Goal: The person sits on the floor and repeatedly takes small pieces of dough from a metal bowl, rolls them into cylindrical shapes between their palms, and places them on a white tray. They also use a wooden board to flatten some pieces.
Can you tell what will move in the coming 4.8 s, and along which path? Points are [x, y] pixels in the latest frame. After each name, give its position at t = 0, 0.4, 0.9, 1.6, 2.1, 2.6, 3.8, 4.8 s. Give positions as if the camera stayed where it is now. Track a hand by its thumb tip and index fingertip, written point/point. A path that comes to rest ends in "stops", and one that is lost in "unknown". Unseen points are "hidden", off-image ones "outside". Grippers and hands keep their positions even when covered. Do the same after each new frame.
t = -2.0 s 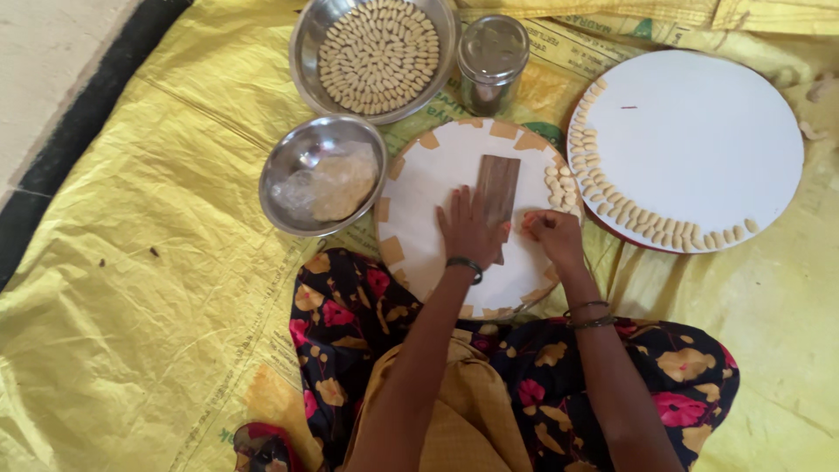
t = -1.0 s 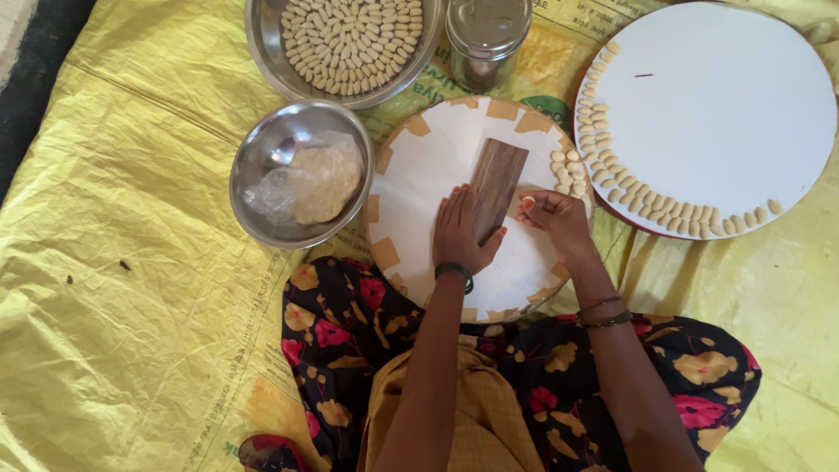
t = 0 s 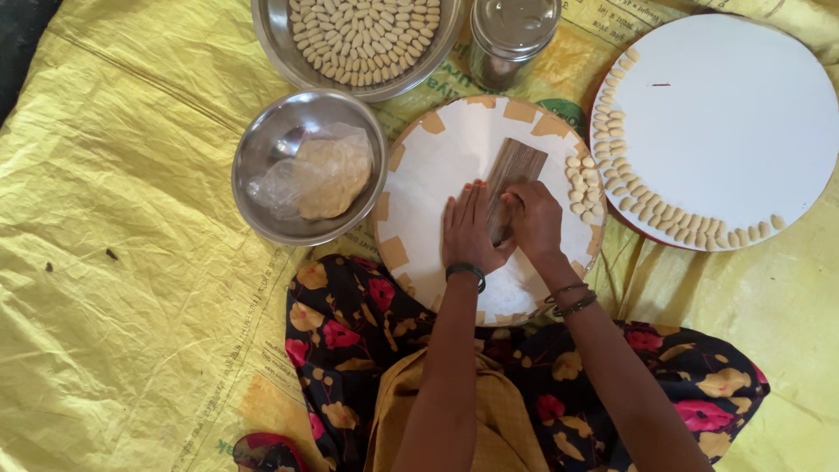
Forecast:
small dough piece: [505, 199] [502, 204] [505, 201] [514, 193] [517, 185] [523, 179] [589, 171] [624, 98]
right hand: [506, 196]/[510, 191] [502, 201]/[509, 198] [504, 198]/[524, 194] [510, 188]/[531, 185] [513, 181]/[537, 182] [518, 175]/[543, 171] [590, 178]/[591, 166] [629, 104]/[620, 97]

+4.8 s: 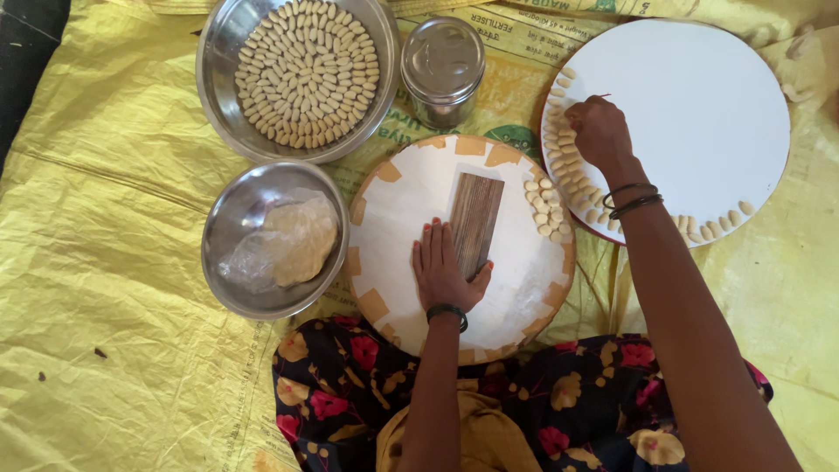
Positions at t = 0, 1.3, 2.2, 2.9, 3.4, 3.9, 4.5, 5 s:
small dough piece: [572, 119] [561, 134] stops
small dough piece: hidden hidden [462, 232] [468, 226] [471, 222] [474, 213] [480, 205] [481, 199]
right hand: [578, 123]/[568, 119] [525, 193]/[527, 187] [464, 229]/[467, 225] [467, 221]/[482, 218] [467, 215]/[483, 211] [470, 209]/[488, 204] [476, 200]/[494, 194] [495, 186]/[494, 180]

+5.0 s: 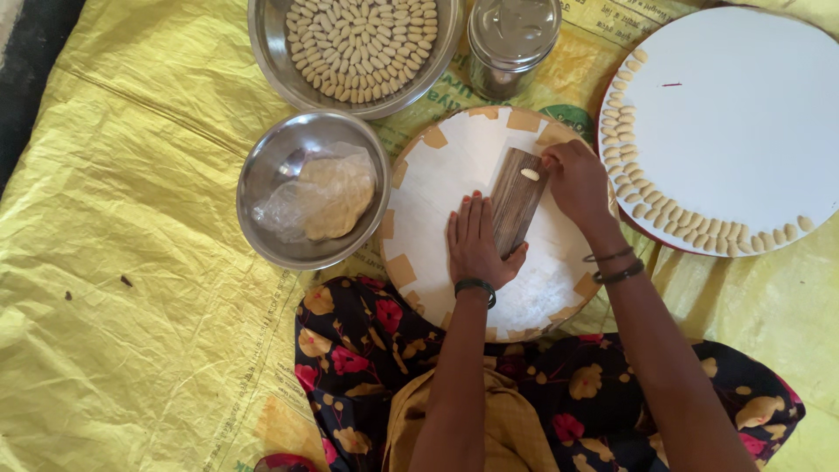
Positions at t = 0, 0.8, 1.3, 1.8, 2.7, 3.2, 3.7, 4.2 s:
small dough piece: [530, 173] [647, 102] [638, 94] [633, 101] stops
small dough piece: hidden hidden hidden hidden [556, 176] [510, 205] [513, 199] [519, 198]
right hand: [546, 160]/[547, 154] [642, 101]/[647, 95] [644, 97]/[637, 89] [646, 120]/[639, 110] [556, 177]/[557, 169] [510, 202]/[515, 199] [510, 198]/[527, 193] [515, 192]/[534, 188]

